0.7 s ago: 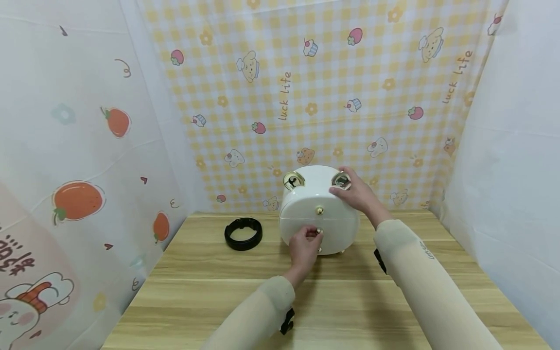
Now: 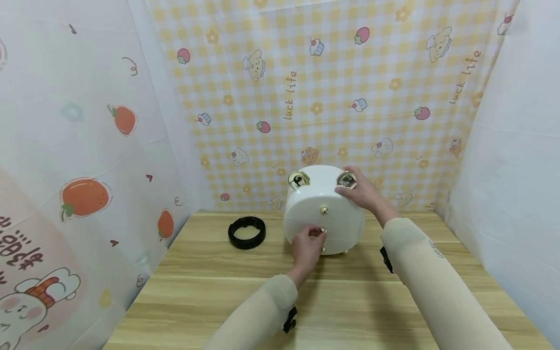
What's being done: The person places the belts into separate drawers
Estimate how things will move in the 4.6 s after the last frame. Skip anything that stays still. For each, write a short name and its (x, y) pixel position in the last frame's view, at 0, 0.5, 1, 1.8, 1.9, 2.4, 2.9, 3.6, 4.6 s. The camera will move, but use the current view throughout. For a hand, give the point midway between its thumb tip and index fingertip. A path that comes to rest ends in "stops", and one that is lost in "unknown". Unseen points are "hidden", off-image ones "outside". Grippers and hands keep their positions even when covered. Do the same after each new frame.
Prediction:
left hand: (322, 234) (320, 235) (319, 245) (319, 251) (320, 251) (322, 252) (322, 251) (322, 251) (323, 261)

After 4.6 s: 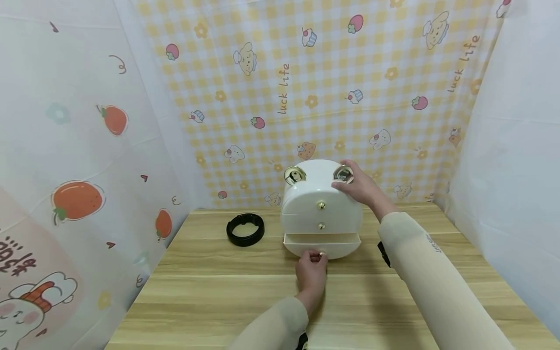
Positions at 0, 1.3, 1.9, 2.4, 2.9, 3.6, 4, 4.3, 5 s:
white curved drawer with gold knob: (322, 247) (323, 256) (324, 260) stops
left hand: (321, 257) (323, 274) (325, 280) (325, 282) (325, 283) (311, 271) (301, 248) (292, 233) (259, 214)

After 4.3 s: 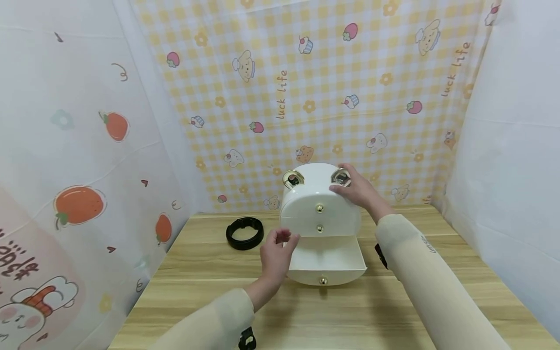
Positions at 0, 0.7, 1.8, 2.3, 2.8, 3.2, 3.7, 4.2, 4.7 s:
left hand: (291, 235) (258, 217) (233, 212) (228, 219) (228, 229) (228, 233) (233, 236) stops

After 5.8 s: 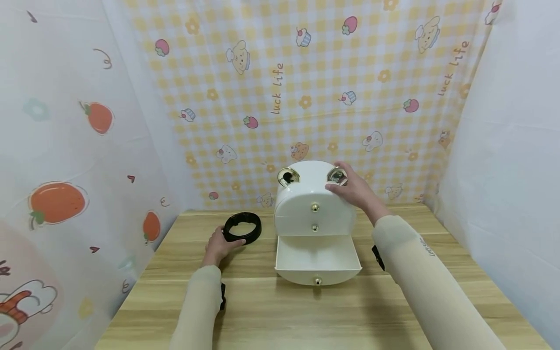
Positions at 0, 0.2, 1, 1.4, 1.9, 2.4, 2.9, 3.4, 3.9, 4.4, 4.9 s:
coiled black belt: (242, 228) (242, 229) (247, 230) (250, 235) (249, 236) (251, 235) (250, 234) (248, 233) (241, 229) stops
left hand: (229, 235) (228, 234) (230, 239) (235, 248) (232, 239) (240, 239) (240, 239) (237, 237) (229, 233) (226, 235) (226, 238)

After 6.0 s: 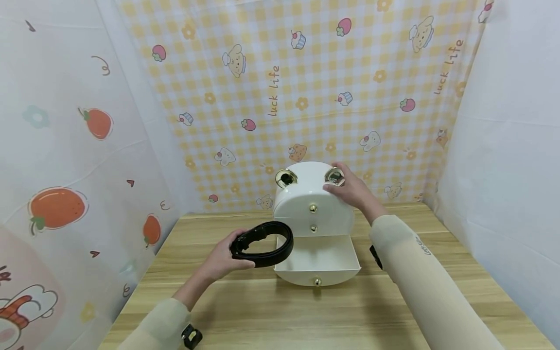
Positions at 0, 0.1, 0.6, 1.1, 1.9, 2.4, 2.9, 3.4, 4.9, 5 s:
coiled black belt: (262, 244) (264, 245) (279, 249) (293, 251) (307, 252) (311, 253) (314, 253) stops
left hand: (249, 248) (251, 249) (264, 252) (279, 252) (295, 254) (299, 254) (302, 253) (306, 254) stops

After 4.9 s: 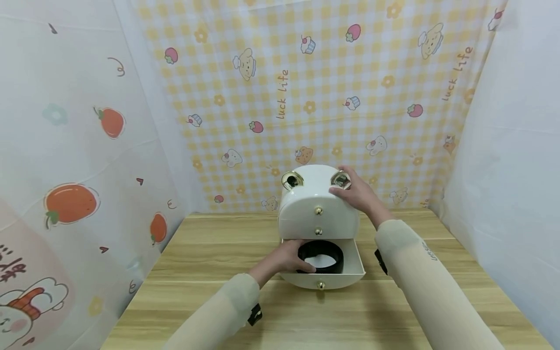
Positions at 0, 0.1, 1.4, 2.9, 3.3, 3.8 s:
left hand: (314, 256) (314, 257) (305, 246) (318, 283) (317, 288) (319, 292)

